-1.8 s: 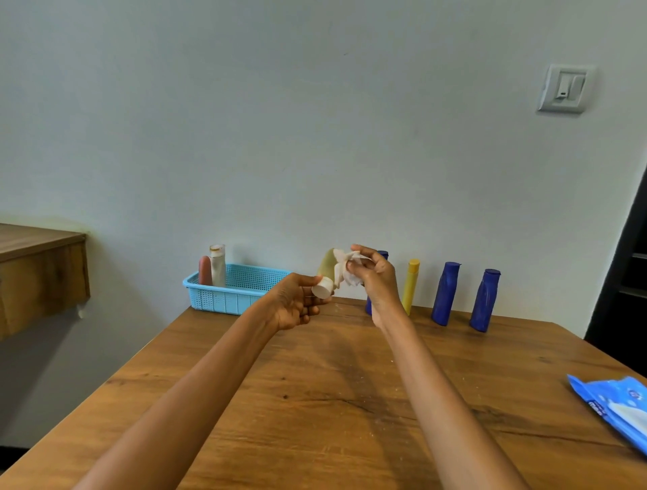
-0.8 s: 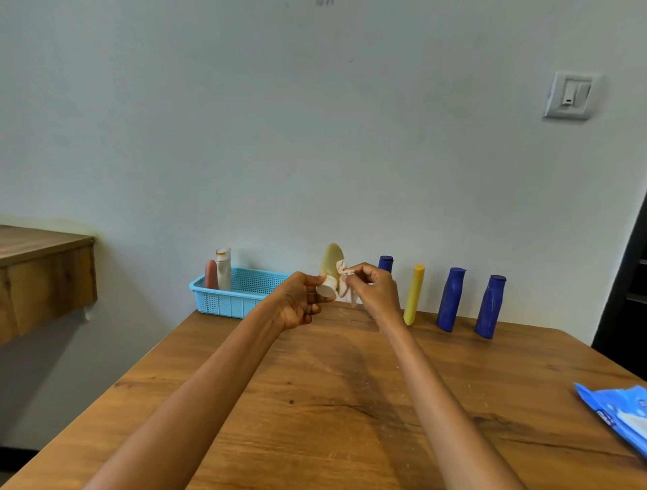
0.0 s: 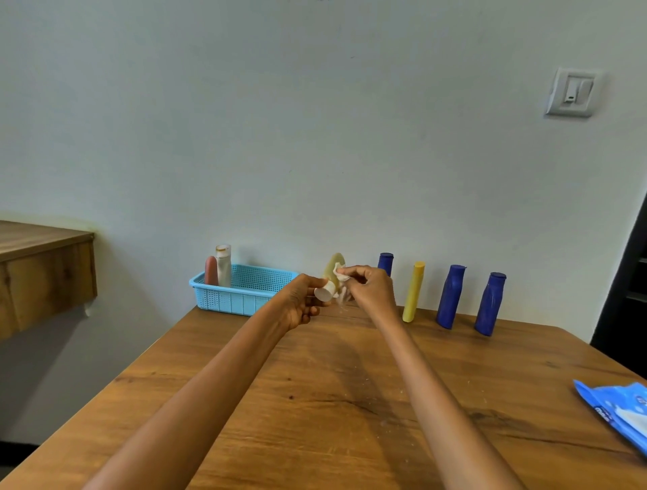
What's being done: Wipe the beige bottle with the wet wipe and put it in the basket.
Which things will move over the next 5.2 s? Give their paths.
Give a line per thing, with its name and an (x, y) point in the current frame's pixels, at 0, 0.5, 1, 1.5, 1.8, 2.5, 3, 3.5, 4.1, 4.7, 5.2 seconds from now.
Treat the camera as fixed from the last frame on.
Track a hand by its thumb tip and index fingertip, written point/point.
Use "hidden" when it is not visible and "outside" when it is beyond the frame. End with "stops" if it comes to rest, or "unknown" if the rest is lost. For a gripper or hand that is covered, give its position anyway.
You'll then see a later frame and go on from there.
beige bottle with white cap: (332, 274) (345, 277) (334, 276) (321, 258) (335, 263) (326, 260) (342, 281) (325, 279) (354, 288) (338, 285) (333, 283)
crumpled white wet wipe: (342, 279) (360, 262) (349, 281) (334, 282) (363, 275) (346, 284) (374, 264) (334, 276) (365, 281) (337, 269) (344, 271)
left hand: (325, 285)/(329, 298) (344, 291)/(338, 298) (330, 292)/(321, 285) (330, 282)/(325, 285) (344, 280)/(345, 286) (337, 282)/(336, 283) (331, 294)/(321, 280) (331, 286)/(323, 264) (337, 297)/(347, 285) (328, 295)/(331, 284) (340, 287)/(325, 278)
right hand: (345, 277)/(340, 269) (361, 268)/(358, 249) (356, 272)/(346, 270) (333, 275)/(332, 280) (363, 269)/(360, 274) (337, 272)/(333, 282) (381, 265)/(375, 252) (343, 266)/(339, 263) (373, 283)/(368, 275) (351, 266)/(343, 265) (350, 274)/(343, 262)

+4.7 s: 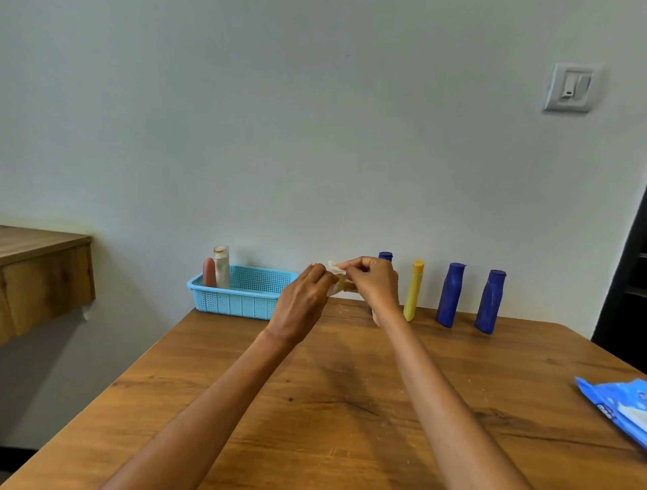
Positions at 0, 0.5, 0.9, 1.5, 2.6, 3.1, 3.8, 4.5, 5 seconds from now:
beige bottle with white cap: (337, 285) (331, 283) (337, 276) (332, 271) (315, 291) (315, 283) (291, 276) (227, 265) (222, 273)
crumpled white wet wipe: (336, 269) (343, 271) (363, 264) (355, 286) (334, 291) (339, 310) (327, 295) (268, 265) (263, 270)
left hand: (326, 295)/(330, 284) (338, 287)/(323, 278) (328, 282)/(322, 292) (328, 283)/(330, 292) (323, 274)/(319, 273) (318, 269)/(312, 263) (300, 260)/(286, 247) (236, 256)/(232, 239) (229, 276)/(225, 257)
right hand: (349, 266)/(341, 265) (349, 274)/(341, 262) (366, 267)/(364, 258) (363, 284)/(357, 276) (311, 292)/(319, 283) (329, 296)/(324, 300) (326, 281)/(323, 280) (266, 254)/(264, 254) (263, 261)/(260, 259)

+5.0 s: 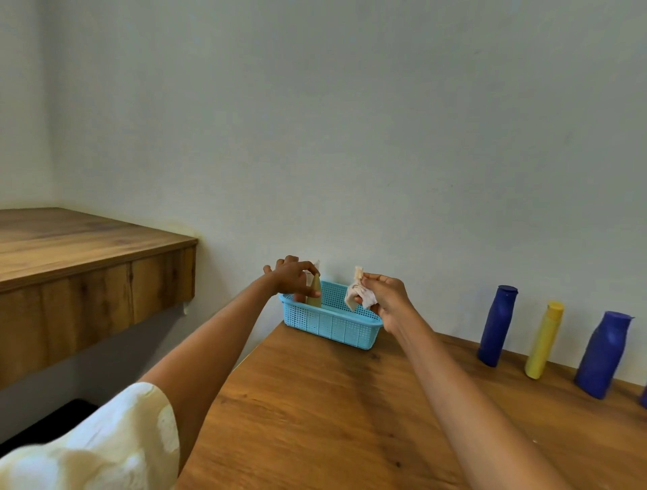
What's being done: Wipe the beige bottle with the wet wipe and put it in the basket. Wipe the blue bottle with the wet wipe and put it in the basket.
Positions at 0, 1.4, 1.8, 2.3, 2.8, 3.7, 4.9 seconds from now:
crumpled white wet wipe: (359, 292) (574, 291) (576, 286) (510, 302) (496, 328) (490, 309) (499, 333)
dark blue bottle: (497, 325) (497, 325) (504, 323) (491, 361) (479, 358) (497, 358) (484, 333)
left hand: (321, 293)/(316, 271) (514, 293)/(492, 270) (512, 294)/(499, 277) (482, 310)/(480, 297) (470, 301)/(465, 292) (477, 292)/(470, 291) (458, 284)/(446, 275)
right hand: (359, 282)/(357, 279) (571, 290)/(576, 282) (578, 284)/(581, 280) (512, 299)/(506, 306) (487, 317)/(487, 309) (486, 288)/(496, 289) (492, 314)/(499, 304)

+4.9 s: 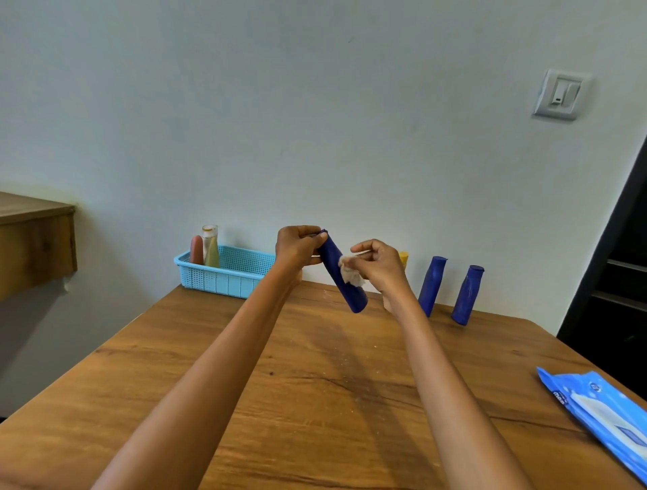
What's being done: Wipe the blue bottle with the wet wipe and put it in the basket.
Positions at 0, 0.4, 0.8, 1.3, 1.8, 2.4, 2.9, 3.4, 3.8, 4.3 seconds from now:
crumpled white wet wipe: (350, 272) (358, 278) (363, 273) (357, 271) (346, 252) (353, 258) (359, 262) (355, 275) (354, 274) (350, 271)
dark blue bottle: (341, 273) (342, 273) (348, 277) (349, 286) (348, 278) (329, 251) (340, 261) (335, 297) stops
left hand: (324, 237)/(318, 231) (323, 238)/(319, 234) (328, 241)/(323, 237) (334, 247)/(330, 244) (326, 239)/(325, 237) (324, 231)/(322, 228) (320, 231)/(314, 219) (342, 260)/(338, 253) (352, 267)/(348, 250) (343, 258)/(348, 251)
right hand: (345, 258)/(351, 251) (353, 267)/(355, 256) (356, 263)/(359, 251) (354, 255)/(355, 245) (343, 251)/(343, 247) (336, 251)/(334, 232) (361, 262)/(362, 251) (360, 267)/(352, 272) (355, 269)/(345, 272) (353, 268)/(344, 266)

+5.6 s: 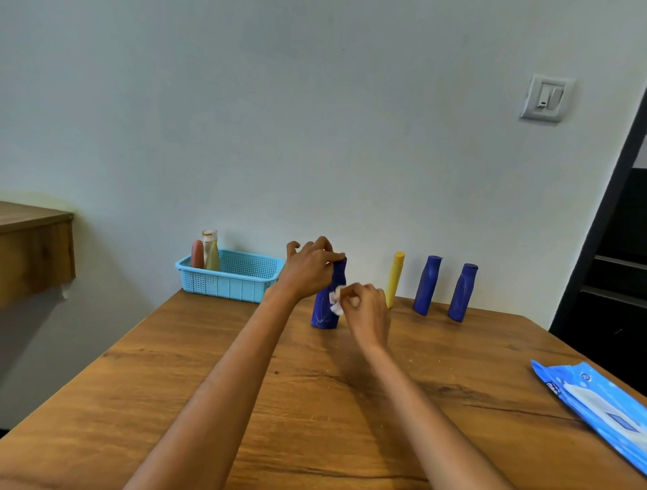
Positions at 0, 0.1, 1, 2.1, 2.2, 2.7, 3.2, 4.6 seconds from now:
crumpled white wet wipe: (337, 300) (338, 309) (329, 281) (307, 280) (305, 287) (319, 296) (323, 302) (345, 270)
dark blue bottle: (328, 296) (328, 295) (322, 295) (312, 287) (312, 292) (315, 294) (326, 303) (343, 301)
left hand: (329, 258)/(343, 250) (328, 263)/(344, 250) (330, 258)/(333, 252) (304, 261)/(305, 263) (302, 261)/(300, 265) (306, 271)/(298, 277) (316, 272)/(300, 279) (340, 279)/(337, 236)
right hand: (340, 294)/(344, 291) (342, 300)/(345, 296) (326, 284)/(329, 279) (304, 297)/(302, 265) (303, 302)/(297, 280) (325, 307)/(319, 288) (333, 295)/(324, 295) (346, 268)/(343, 255)

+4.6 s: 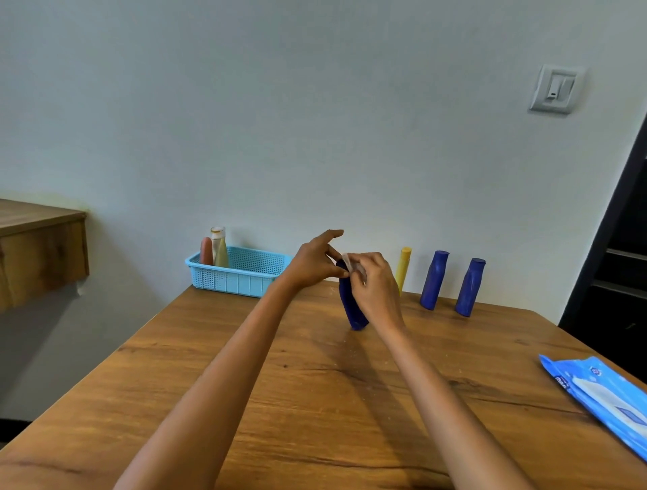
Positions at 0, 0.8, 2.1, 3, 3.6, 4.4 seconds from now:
crumpled white wet wipe: (352, 266) (355, 265) (333, 286) (352, 267) (393, 295) (368, 267)
dark blue bottle: (350, 296) (349, 295) (329, 294) (363, 273) (366, 268) (361, 282)
left hand: (347, 275)/(343, 232) (351, 269)/(343, 238) (324, 275)/(309, 291) (343, 265)/(342, 255) (343, 252)/(345, 235) (355, 268)/(364, 250)
right hand: (353, 264)/(350, 251) (359, 266)/(354, 251) (336, 286)/(329, 273) (356, 268)/(352, 248) (394, 287)/(389, 290) (369, 254)/(369, 248)

